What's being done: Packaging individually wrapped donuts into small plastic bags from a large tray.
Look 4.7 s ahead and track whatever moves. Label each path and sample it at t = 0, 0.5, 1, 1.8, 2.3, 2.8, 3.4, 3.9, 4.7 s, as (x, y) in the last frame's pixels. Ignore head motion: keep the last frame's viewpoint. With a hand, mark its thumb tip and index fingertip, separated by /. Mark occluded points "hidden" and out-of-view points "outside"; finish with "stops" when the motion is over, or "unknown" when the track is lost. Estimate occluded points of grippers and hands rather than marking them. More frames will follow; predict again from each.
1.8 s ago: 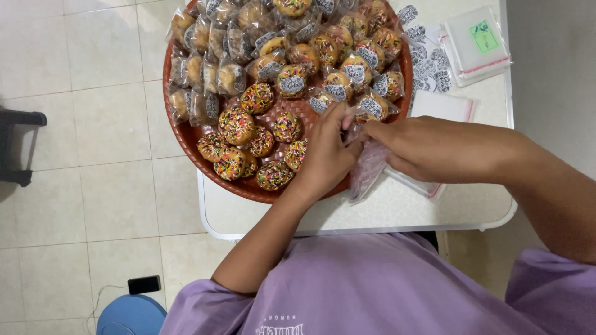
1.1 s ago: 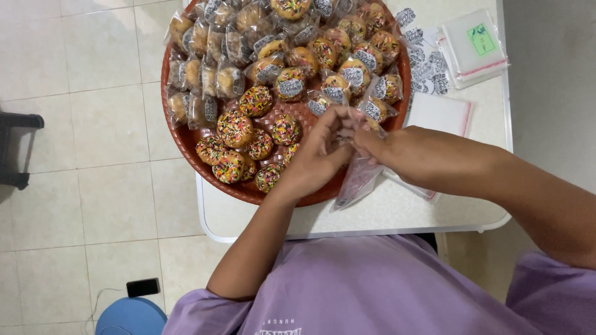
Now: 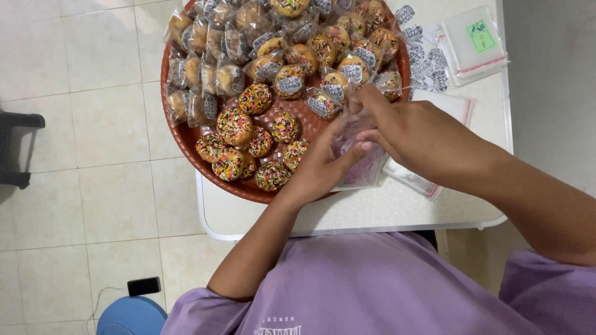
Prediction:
clear plastic bag of pink peel-off strips: (359, 156) (360, 160) (355, 163) (355, 162) (358, 156) (358, 153) (356, 155) (355, 159) (356, 169)
left hand: (369, 144)/(365, 108) (370, 134)/(374, 116) (360, 127)/(361, 128) (351, 130)/(356, 124) (363, 126)/(364, 119) (362, 123)/(364, 120) (352, 124)/(346, 123) (338, 124)/(348, 114) (356, 128)/(348, 125)
right hand: (371, 142)/(354, 111) (366, 138)/(353, 108) (355, 134)/(324, 120) (400, 151)/(330, 120) (376, 113)/(369, 103) (379, 127)/(352, 111) (376, 114)/(367, 111) (372, 121)/(365, 113) (365, 133)/(360, 138)

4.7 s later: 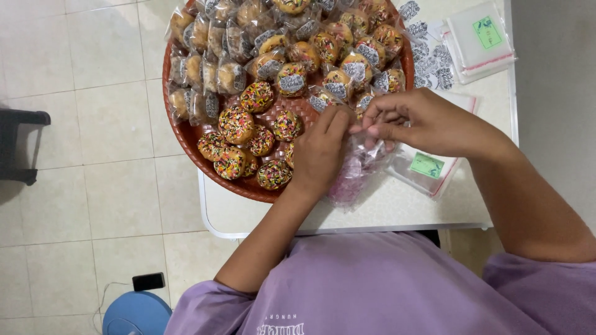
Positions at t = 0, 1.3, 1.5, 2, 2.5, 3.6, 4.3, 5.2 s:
clear plastic bag of pink peel-off strips: (358, 167) (359, 166) (360, 170) (360, 158) (360, 153) (360, 159) (360, 163) (316, 150)
left hand: (357, 126)/(350, 123) (364, 129)/(360, 124) (361, 127)/(359, 126) (352, 119)/(355, 113) (348, 119)/(356, 112) (352, 120)/(356, 104) (355, 125)/(363, 109) (289, 113)/(307, 104)
right hand: (367, 131)/(362, 136) (365, 144)/(350, 111) (364, 144)/(356, 110) (371, 136)/(366, 96) (397, 84)/(390, 72) (366, 133)/(363, 112) (362, 140)/(351, 135) (363, 75)/(359, 71)

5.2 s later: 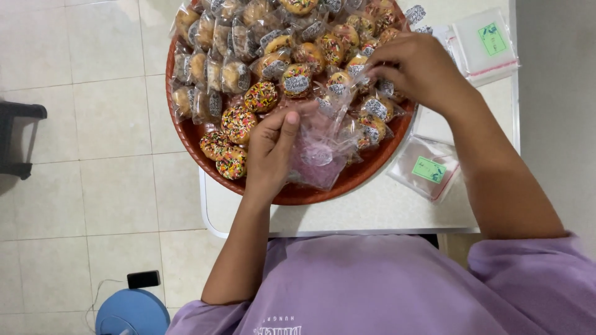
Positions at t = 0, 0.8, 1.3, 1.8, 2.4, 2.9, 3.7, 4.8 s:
clear plastic bag of pink peel-off strips: (320, 152) (336, 157) (347, 157) (350, 165) (366, 172) (369, 170) (364, 168) (365, 165)
left hand: (296, 114)/(313, 105) (320, 118)/(336, 109) (327, 124)/(342, 112) (328, 140)/(352, 122) (337, 146)/(349, 131) (363, 130)/(365, 122) (375, 135)/(374, 118) (365, 127)/(362, 109)
right hand: (369, 77)/(365, 73) (379, 99)/(375, 96) (410, 83)/(412, 82) (399, 120)/(391, 114) (400, 102)/(398, 97) (391, 135)/(382, 130) (386, 119)/(388, 107) (380, 139)/(375, 139)

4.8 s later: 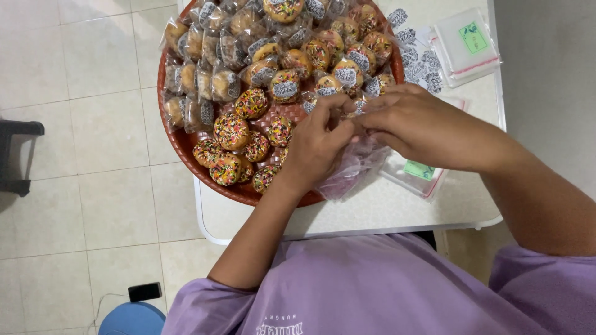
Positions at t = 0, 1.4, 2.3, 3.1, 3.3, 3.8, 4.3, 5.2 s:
left hand: (352, 128)/(349, 111) (352, 137)/(347, 132) (346, 133)/(337, 128) (348, 136)/(346, 134) (347, 137)/(345, 135) (347, 136)/(344, 135) (343, 136)/(343, 133) (345, 136)/(338, 111)
right hand: (368, 140)/(363, 140) (360, 173)/(359, 171) (446, 163)/(439, 149) (397, 159)/(392, 157) (395, 166)/(392, 162) (397, 158)/(397, 156) (425, 129)/(424, 130) (367, 131)/(365, 132)

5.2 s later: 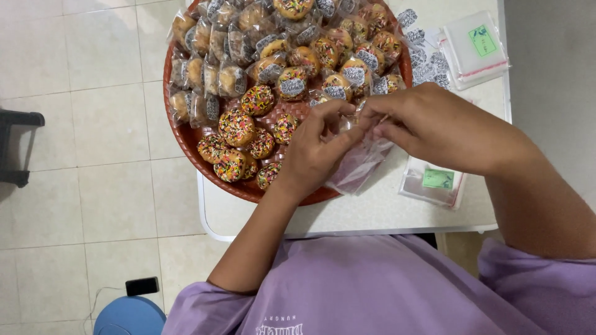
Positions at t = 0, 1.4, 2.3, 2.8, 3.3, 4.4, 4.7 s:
clear plastic bag of pink peel-off strips: (359, 162) (350, 165) (351, 155) (354, 146) (358, 159) (355, 163) (357, 158)
left hand: (355, 135)/(347, 110) (374, 149)/(363, 126) (356, 132)/(348, 128) (335, 120)/(339, 121) (349, 124)/(350, 122) (358, 138)/(358, 106) (353, 134)/(352, 126)
right hand: (377, 131)/(375, 132) (363, 157)/(345, 153) (379, 131)/(374, 109) (385, 122)/(372, 116) (353, 139)/(352, 122) (367, 142)/(348, 138) (365, 139)/(358, 117)

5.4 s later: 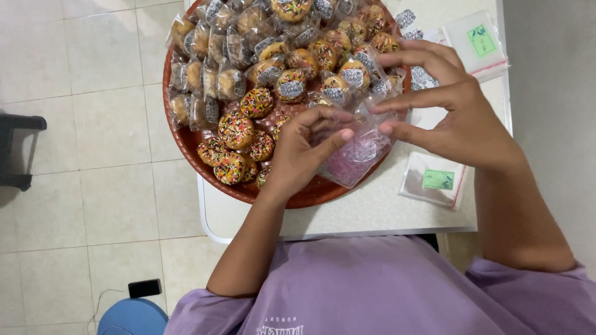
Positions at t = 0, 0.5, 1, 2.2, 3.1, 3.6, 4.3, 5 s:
clear plastic bag of pink peel-off strips: (357, 153) (357, 156) (353, 152) (349, 143) (347, 142) (355, 143) (356, 151) (355, 155)
left hand: (351, 134)/(351, 119) (356, 135)/(356, 118) (350, 128)/(348, 122) (333, 114)/(336, 112) (328, 123)/(332, 116) (340, 134)/(346, 123) (344, 140)/(351, 131) (345, 136)/(349, 133)
right hand: (380, 127)/(372, 108) (366, 135)/(348, 129) (378, 131)/(374, 100) (436, 66)/(436, 73) (459, 106)/(462, 104) (413, 128)/(393, 134) (415, 137)/(404, 147) (365, 148)/(350, 148)

